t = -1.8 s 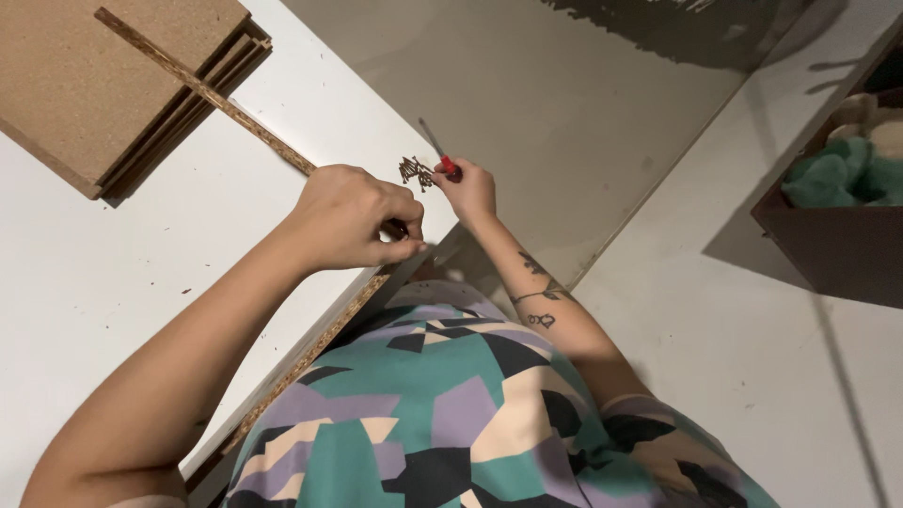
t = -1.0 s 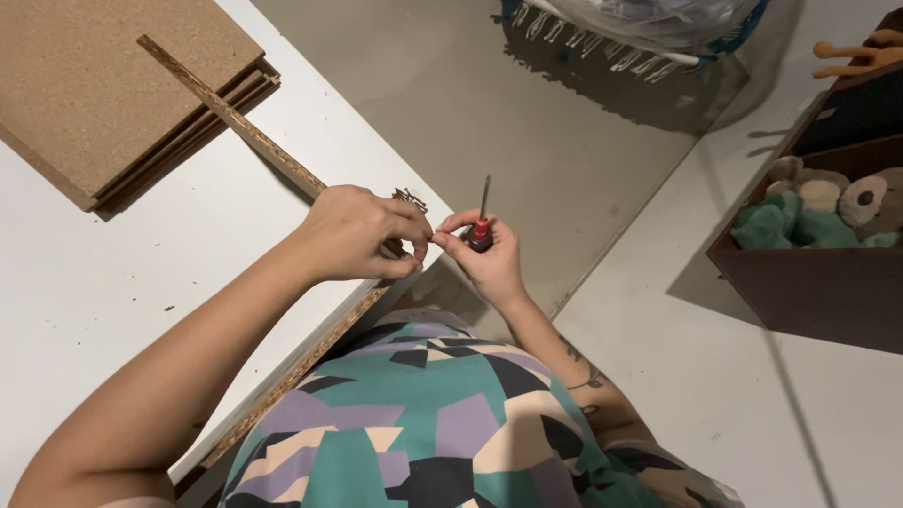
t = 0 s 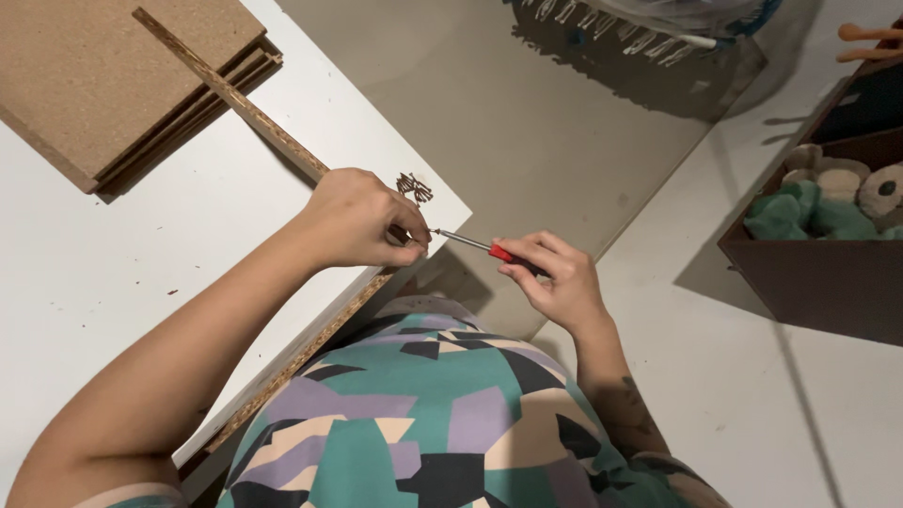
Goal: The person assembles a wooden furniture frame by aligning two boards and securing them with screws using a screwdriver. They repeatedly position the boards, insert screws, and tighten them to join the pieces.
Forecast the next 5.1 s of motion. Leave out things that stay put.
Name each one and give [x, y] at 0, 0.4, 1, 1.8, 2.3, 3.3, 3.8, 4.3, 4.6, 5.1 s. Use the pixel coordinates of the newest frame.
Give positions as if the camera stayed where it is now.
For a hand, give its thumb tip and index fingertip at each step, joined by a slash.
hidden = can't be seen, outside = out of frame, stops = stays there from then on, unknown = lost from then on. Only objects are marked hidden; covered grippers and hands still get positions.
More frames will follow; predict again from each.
red-handled screwdriver: [501, 254] [500, 256] [500, 256] [498, 256] [506, 285] [478, 289] [454, 245] [438, 240] [437, 245] [437, 250]
particleboard panel: [262, 124] [264, 125] [264, 122] [262, 124] [265, 126] [263, 128] [272, 136] [271, 135] [281, 136] [283, 136]
particleboard panel: [299, 361] [299, 361] [299, 361] [299, 361] [299, 361] [299, 361] [299, 361] [321, 348] stops
small dark screw: [433, 231] [433, 232] [433, 233] [431, 230] [440, 256] [424, 257] [424, 256] hidden hidden hidden
left hand: [409, 248]/[415, 247] [409, 246]/[414, 245] [409, 247]/[415, 243] [409, 250]/[415, 252] [423, 253]/[402, 237] [417, 245]/[396, 235] [402, 303]/[410, 238] [379, 246]/[388, 245] [387, 244]/[384, 244] [388, 246]/[384, 247]
right hand: [504, 266]/[501, 241] [503, 269]/[499, 244] [502, 275]/[502, 246] [498, 274]/[500, 247] [509, 301]/[508, 276] [471, 311]/[479, 285] [433, 267]/[440, 245] [418, 258]/[421, 242] [417, 260]/[423, 246] [418, 262]/[425, 252]

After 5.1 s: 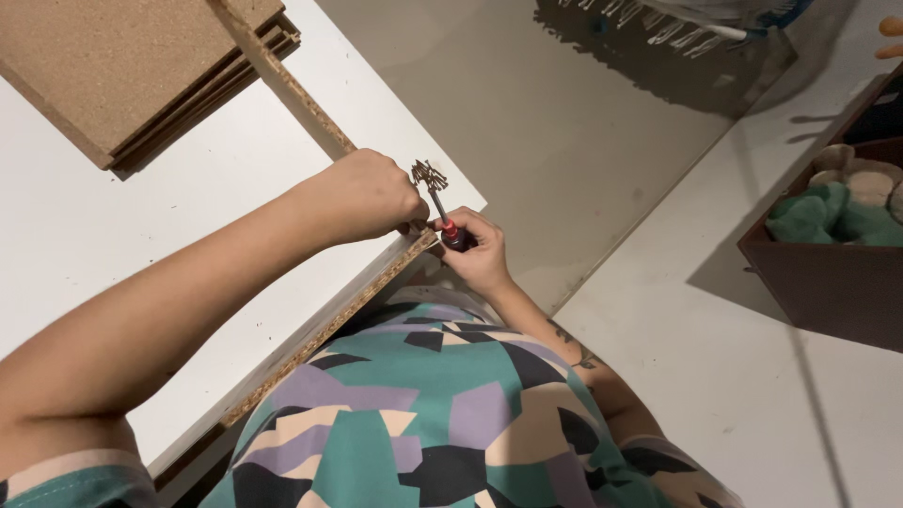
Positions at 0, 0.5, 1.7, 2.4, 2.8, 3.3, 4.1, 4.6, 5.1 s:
red-handled screwdriver: [450, 229] [457, 219] [442, 223] [450, 224] [456, 220] [448, 223] [481, 285] [473, 276] [478, 275]
particleboard panel: [299, 102] [299, 109] [297, 96] [306, 98] [309, 104] [306, 109] [322, 101] stops
particleboard panel: [333, 322] [330, 328] [326, 325] [335, 324] [334, 327] [326, 331] [325, 314] [323, 306] [325, 305]
left hand: [401, 221]/[397, 222] [397, 243]/[431, 223] [395, 235]/[431, 221] [404, 218]/[402, 223] [408, 233]/[433, 234] [429, 256]/[420, 236] [419, 241]/[419, 209] [413, 238]/[406, 202] [412, 242]/[405, 202]
right hand: [430, 240]/[438, 230] [424, 239]/[445, 221] [422, 245]/[425, 226] [427, 243]/[437, 230] [423, 240]/[442, 232] [426, 246]/[438, 227] [485, 305]/[476, 268] [473, 297]/[466, 258] [477, 297]/[473, 258]

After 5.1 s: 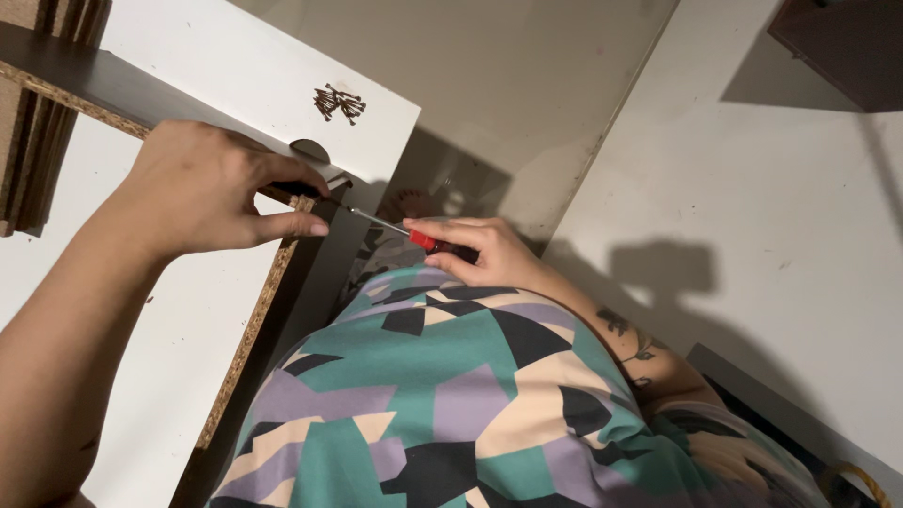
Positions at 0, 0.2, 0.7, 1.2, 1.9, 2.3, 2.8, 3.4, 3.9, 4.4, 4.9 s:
red-handled screwdriver: [422, 240] [420, 240] [414, 241] [419, 250] [436, 240] [430, 248] [427, 256] [441, 253] [439, 250] [443, 249] [444, 259]
particleboard panel: [113, 93] [113, 92] [108, 100] [88, 98] [89, 90] [96, 102] [103, 108] [125, 107] [146, 93] [135, 100] [153, 99]
particleboard panel: [261, 322] [262, 321] [269, 327] [257, 342] [262, 350] [263, 352] [268, 347] [277, 349] stops
left hand: [322, 233]/[304, 183] [323, 238]/[306, 182] [330, 240]/[312, 193] [338, 247]/[322, 205] [352, 248]/[328, 217] [356, 252]/[336, 218] [356, 250]/[334, 214] [368, 251]/[343, 216] [311, 215]/[312, 201] [328, 201]/[336, 210] [319, 205]/[327, 213]
right hand: [429, 264]/[409, 224] [430, 265]/[408, 225] [425, 263]/[423, 235] [431, 277]/[413, 262] [450, 257]/[453, 246] [436, 282]/[431, 229] [431, 298]/[426, 257] [445, 286]/[446, 257] [432, 276]/[431, 248] [438, 271]/[438, 238] [457, 259]/[438, 271]

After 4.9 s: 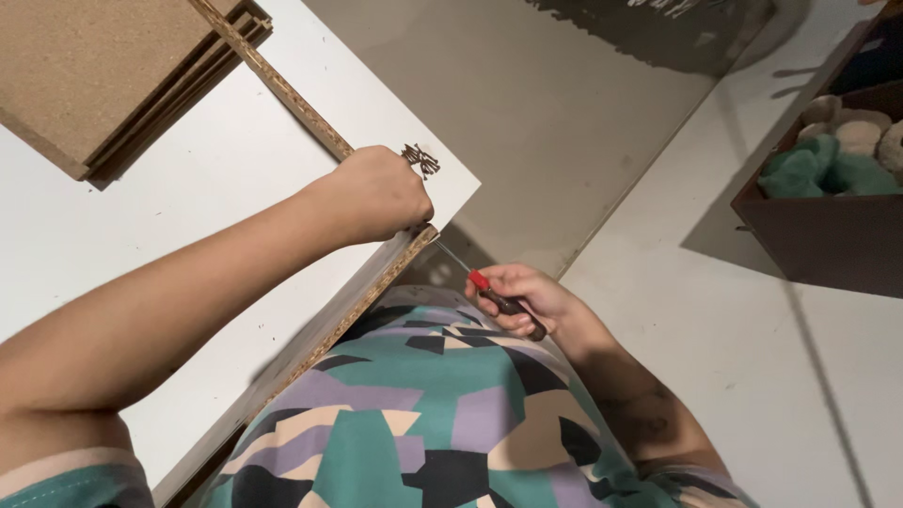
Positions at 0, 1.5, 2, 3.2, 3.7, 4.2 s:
red-handled screwdriver: [480, 281] [476, 266] [477, 271] [475, 274] [480, 273] [511, 238]
particleboard panel: [293, 102] [284, 98] [278, 102] [273, 100] [276, 103] [280, 106]
left hand: [389, 214]/[394, 221] [402, 208]/[401, 211] [397, 207]/[401, 209] [403, 208]/[404, 212] [407, 211]/[405, 216] [411, 210]/[410, 208]
right hand: [493, 282]/[471, 292] [469, 279]/[472, 254] [475, 288]/[477, 271] [472, 293]/[471, 276] [485, 257]/[467, 281] [480, 251]/[485, 246]

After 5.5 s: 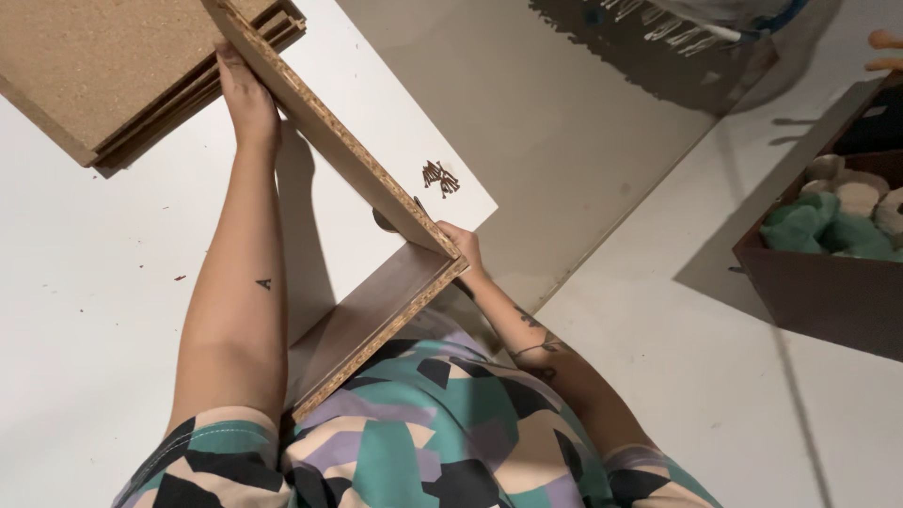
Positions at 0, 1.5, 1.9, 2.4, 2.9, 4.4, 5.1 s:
red-handled screwdriver: [429, 219] [439, 238] [454, 236] [450, 228] [458, 229] [471, 278] [468, 285]
particleboard panel: [327, 134] [314, 115] [299, 110] [303, 124] [305, 123] [297, 99] [304, 108]
particleboard panel: [367, 327] [337, 343] [335, 339] [333, 342] [327, 352] [335, 349] [335, 349]
left hand: [222, 44]/[222, 23] [300, 134]/[202, 66] [422, 230]/[427, 229] [423, 232]/[422, 232] [426, 253]/[440, 232] [450, 223]/[433, 219] [454, 222]/[441, 217]
right hand: [433, 239]/[430, 229] [424, 248]/[423, 232] [430, 242]/[429, 234] [430, 236]/[428, 230] [433, 237]/[434, 231] [480, 292]/[465, 267] [478, 299]/[465, 274]

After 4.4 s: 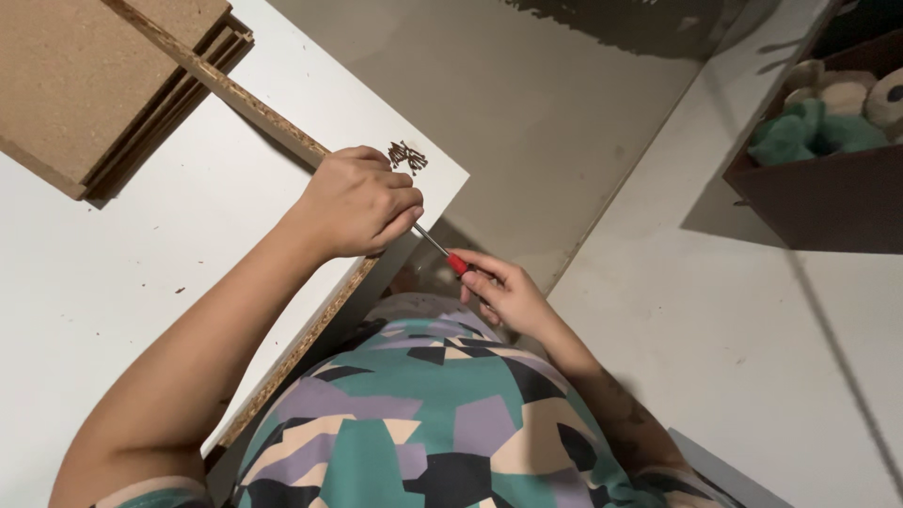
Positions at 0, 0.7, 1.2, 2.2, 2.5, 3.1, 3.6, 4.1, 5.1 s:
particleboard panel: [247, 107] [256, 115] [245, 117] [244, 108] [257, 109] [260, 110] [248, 105] [252, 106] [262, 120]
left hand: [417, 209]/[401, 208] [420, 208]/[408, 204] [415, 203]/[441, 171] [414, 209]/[426, 193] [413, 211]/[407, 209] [419, 211]/[405, 208] [417, 209]/[404, 205] [345, 205]/[354, 181] [360, 194]/[355, 192]
right hand: [467, 277]/[450, 253] [466, 284]/[452, 261] [463, 282]/[450, 258] [467, 278]/[469, 253] [468, 275]/[452, 267] [464, 283]/[450, 269] [461, 273]/[444, 277] [453, 300]/[452, 277] [463, 297]/[465, 272]

